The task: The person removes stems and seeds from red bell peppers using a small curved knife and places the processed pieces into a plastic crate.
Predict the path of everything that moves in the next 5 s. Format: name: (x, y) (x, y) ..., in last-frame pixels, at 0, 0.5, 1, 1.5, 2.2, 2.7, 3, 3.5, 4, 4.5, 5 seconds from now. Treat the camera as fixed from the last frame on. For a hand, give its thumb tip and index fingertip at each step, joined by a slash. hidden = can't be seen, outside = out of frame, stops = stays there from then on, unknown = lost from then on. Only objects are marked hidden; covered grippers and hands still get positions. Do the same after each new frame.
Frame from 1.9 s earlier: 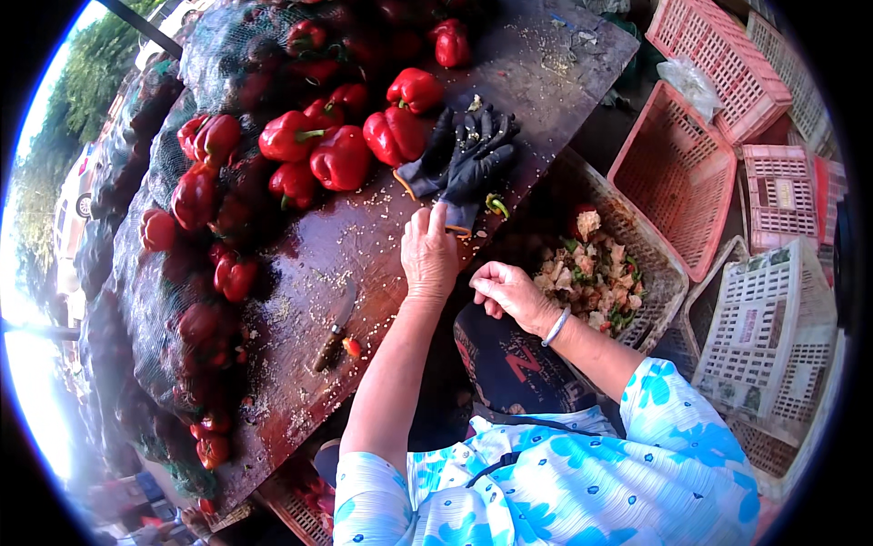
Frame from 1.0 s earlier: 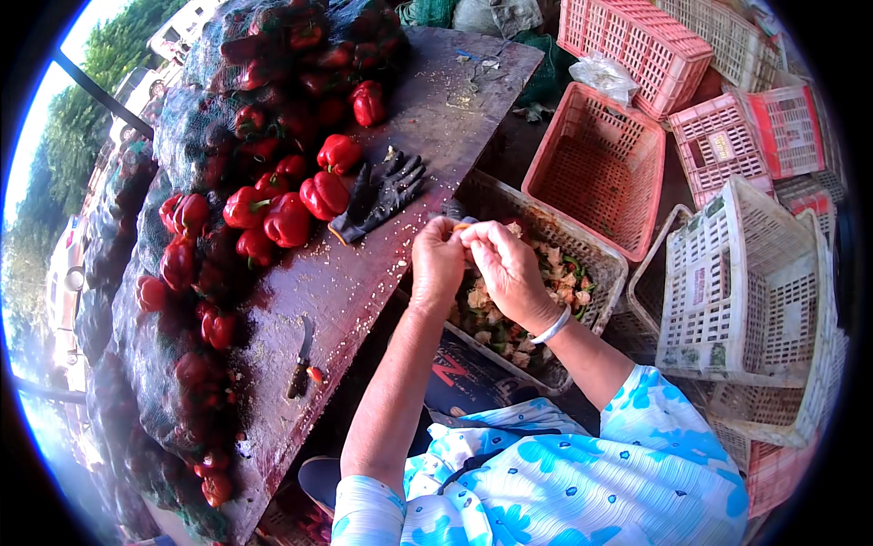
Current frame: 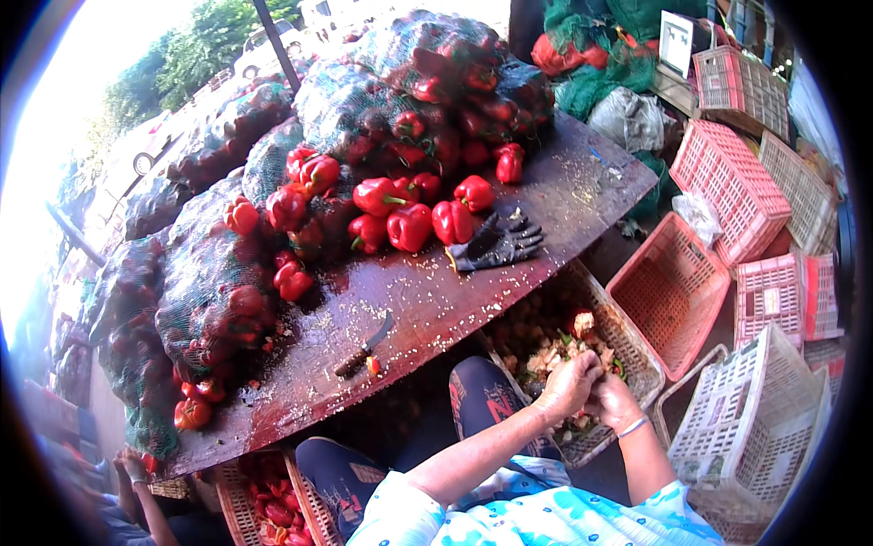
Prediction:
black rubber glove: (595, 371) (562, 377) (562, 370) (559, 372) (576, 374) hidden hidden hidden hidden hidden hidden
black rubber glove: (495, 242) (495, 242) (495, 242) (495, 242) (495, 242) (495, 242) (496, 247) (468, 269) (470, 297) (472, 311) (449, 315)
left hand: (598, 371)/(593, 372) (584, 402)/(580, 399) (601, 406)/(600, 399) (603, 424)/(607, 420) (602, 447)/(602, 442) (485, 298)/(482, 297) (457, 264)/(447, 269) (450, 296)/(452, 289) (487, 322)/(490, 307) (478, 350)/(478, 346) (425, 330)/(424, 318)
right hand: (584, 379)/(577, 372) (589, 396)/(586, 390) (604, 378)/(599, 383) (592, 370)/(578, 371) (587, 340)/(559, 333) (580, 343)/(561, 340) (571, 348)/(553, 348) (498, 289)/(483, 280) (479, 325)/(472, 305) (471, 330)/(463, 322) (453, 347)/(444, 336)

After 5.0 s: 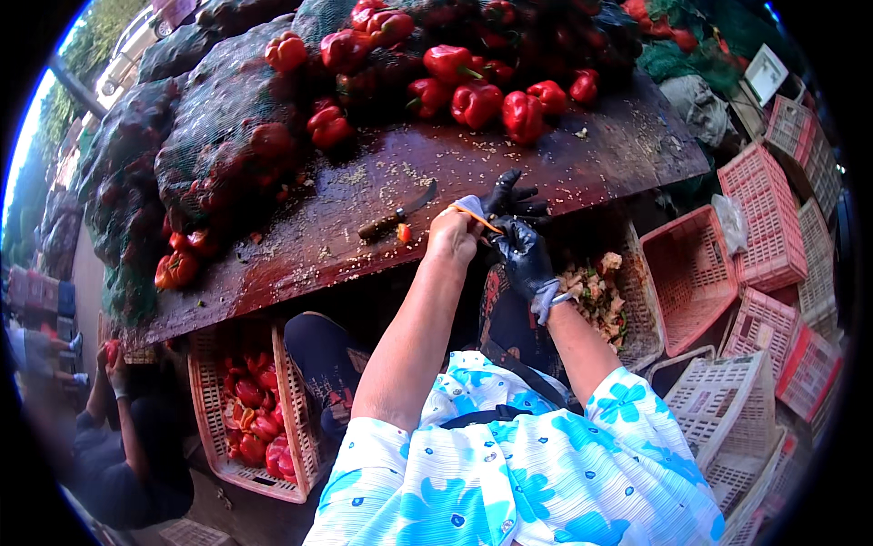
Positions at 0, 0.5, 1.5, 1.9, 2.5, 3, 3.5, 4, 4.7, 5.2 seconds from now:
small curved knife: (398, 214) (398, 214) (398, 214) (398, 214) (398, 214) (398, 214) (400, 217) (410, 217) (415, 207) (418, 222)
red bell pepper: (329, 127) (329, 127) (329, 127) (329, 127) (329, 127) (329, 127) (342, 137) (348, 210) stops
black rubber glove: (502, 203) (498, 219) (413, 216) (419, 215) (387, 194) hidden hidden hidden hidden hidden
left hand: (467, 213)/(470, 200) (473, 246)/(486, 242) (382, 191)/(423, 177) (390, 195)/(418, 174) (376, 154)/(391, 141) (284, 162)/(293, 158) (348, 124)/(340, 109) (338, 190)/(324, 193) (332, 205)/(323, 200) (324, 196)/(325, 201)
right hand: (498, 238)/(491, 224) (482, 246)/(473, 233) (432, 266)/(419, 247) (432, 269)/(420, 252) (399, 289)/(384, 272) (372, 295)/(358, 275) (363, 235)/(375, 226) (407, 250)/(402, 230) (411, 236)/(411, 208) (414, 215)/(405, 207)

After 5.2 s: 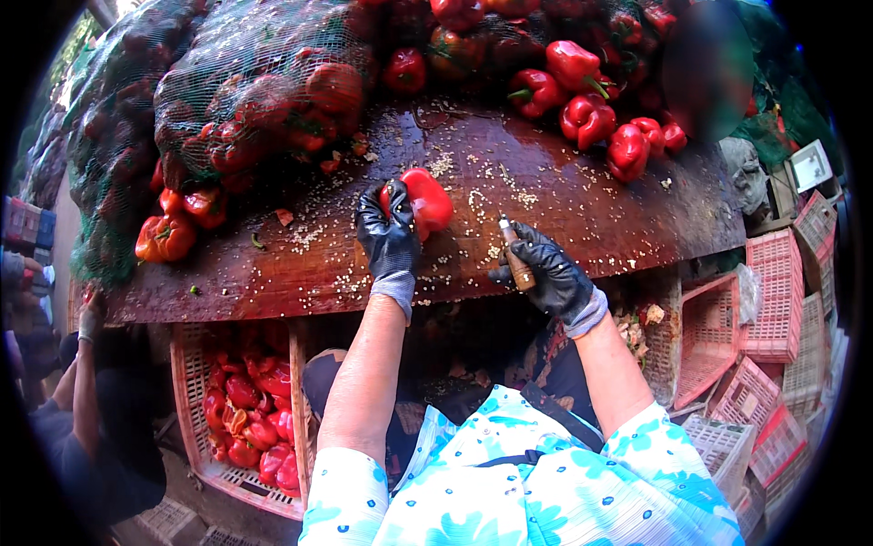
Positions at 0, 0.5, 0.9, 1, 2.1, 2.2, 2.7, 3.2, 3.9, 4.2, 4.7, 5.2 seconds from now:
small curved knife: (511, 246) (491, 241) (476, 215) (474, 214) (507, 199) (488, 183) (451, 145) (505, 188) (461, 183) (453, 168) (449, 138) (599, 157)
red bell pepper: (421, 203) (427, 202) (434, 203) (436, 202) (440, 203) (449, 206) (441, 203) (444, 225) (452, 220) (447, 220) (455, 214) (426, 188)
left hand: (398, 184)/(392, 187) (393, 192)/(397, 192) (402, 188)/(403, 191) (405, 187)/(405, 191) (408, 185)/(407, 188) (419, 191)/(414, 185) (415, 204)/(416, 190) (394, 205)/(395, 188) (469, 248)/(465, 215) (472, 249)/(463, 221) (470, 238)/(467, 220) (432, 210)/(425, 210)
right hand: (522, 244)/(505, 226) (510, 253)/(477, 234) (483, 259)/(484, 215) (481, 257)/(487, 206) (501, 246)/(516, 201) (480, 228)/(497, 184) (465, 192)/(470, 166) (498, 223)/(502, 209) (482, 215)/(468, 191) (474, 209)/(468, 183) (472, 162)/(472, 149) (592, 191)/(589, 174)

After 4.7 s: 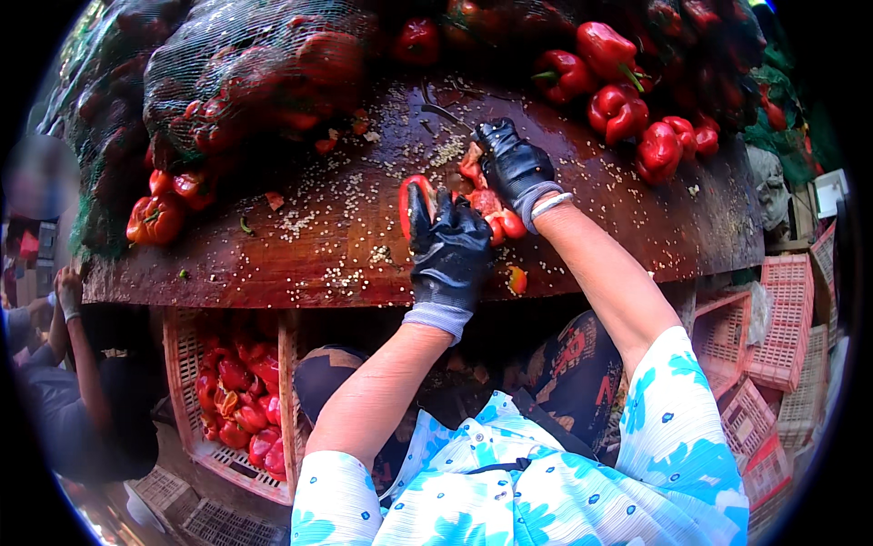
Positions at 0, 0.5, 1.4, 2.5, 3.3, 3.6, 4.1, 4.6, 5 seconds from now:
small curved knife: (457, 123) (630, 155) (678, 282) (570, 166) (531, 198) (524, 200) (525, 236) (563, 271) (501, 170)
red bell pepper: (460, 207) (427, 180) hidden hidden hidden hidden hidden hidden hidden
red bell pepper: (618, 113) (618, 113) (618, 113) (530, 157) (490, 210) (494, 209) (496, 212) (485, 207) (484, 200)
left hand: (475, 236)/(473, 216) (432, 206)/(424, 205) (397, 210)/(397, 179) (535, 171)/(490, 148) (468, 200)/(443, 178) (479, 204)/(454, 175) (462, 197)/(449, 180) (455, 187)/(435, 156) (493, 244)/(464, 152)
right hand: (483, 150)/(484, 134) (616, 195)/(613, 174) (667, 284)/(658, 273) (565, 196)/(559, 183) (537, 237)/(542, 220) (531, 232)/(544, 207) (526, 268)/(538, 240) (565, 316)/(562, 297) (507, 218)/(516, 195)

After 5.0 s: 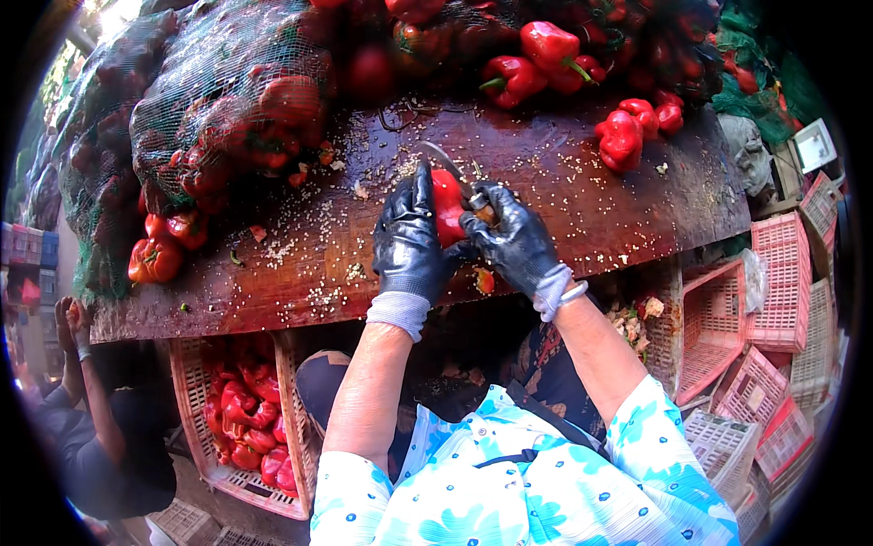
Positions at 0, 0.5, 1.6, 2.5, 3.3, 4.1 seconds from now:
small curved knife: (457, 177) (429, 184) (434, 131) (454, 157) (457, 158) (449, 125)
red bell pepper: (445, 207) (437, 217) (449, 212) (455, 220) (457, 220) (429, 220)
left hand: (462, 247)/(421, 166) (461, 260)/(416, 182) (412, 200)/(413, 172) (455, 183)/(452, 170) (451, 172)/(440, 168) (503, 233)/(487, 199)
right hand: (467, 221)/(476, 199) (445, 222)/(458, 181) (457, 178)/(453, 149) (473, 195)/(464, 167) (475, 200)/(468, 165) (452, 159)/(459, 127)

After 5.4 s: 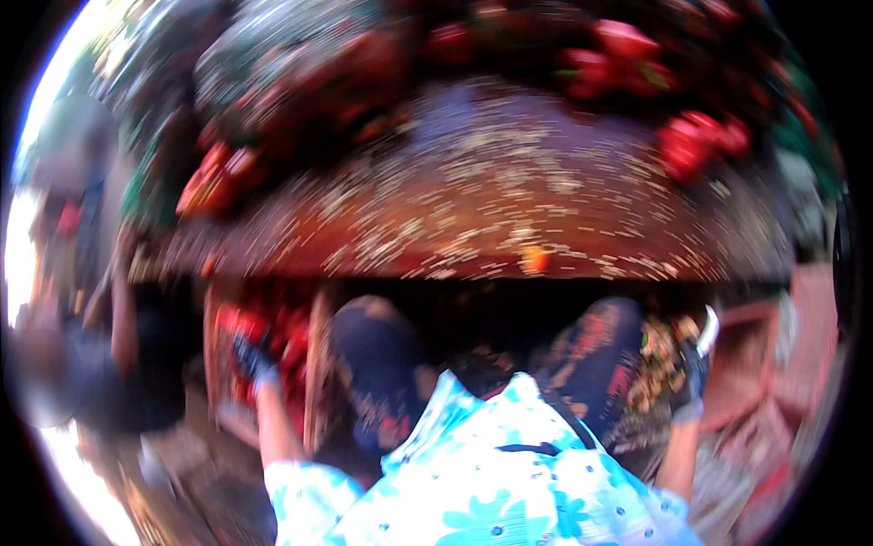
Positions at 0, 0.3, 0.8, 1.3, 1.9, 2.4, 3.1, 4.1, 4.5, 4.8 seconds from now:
small curved knife: (705, 339) (704, 290) (709, 291) (708, 296) (720, 200) (677, 176) (524, 183) (548, 267) (486, 165) (474, 174)
red bell pepper: (245, 325) (249, 373) (241, 371) (264, 356) stops
red bell pepper: (685, 147) (685, 147) (685, 147) (685, 147) (685, 147) (664, 148) (480, 195) (477, 196) (471, 197) (465, 194)
left hand: (261, 335)/(242, 333) (287, 359)/(277, 336) (274, 380)/(261, 369) (260, 322)/(266, 329) (484, 118)/(498, 104) (664, 130)/(641, 115) (466, 190)/(441, 167) (453, 182)/(440, 159) (447, 193)/(445, 162) (469, 192)/(446, 167)
right hand: (687, 346)/(688, 334) (688, 299)/(685, 284) (694, 305)/(687, 284) (691, 300)/(690, 285) (711, 189)/(709, 181) (669, 170)/(662, 162) (524, 216)/(526, 206) (541, 296)/(529, 296) (475, 206)/(495, 163) (477, 217)/(495, 167)

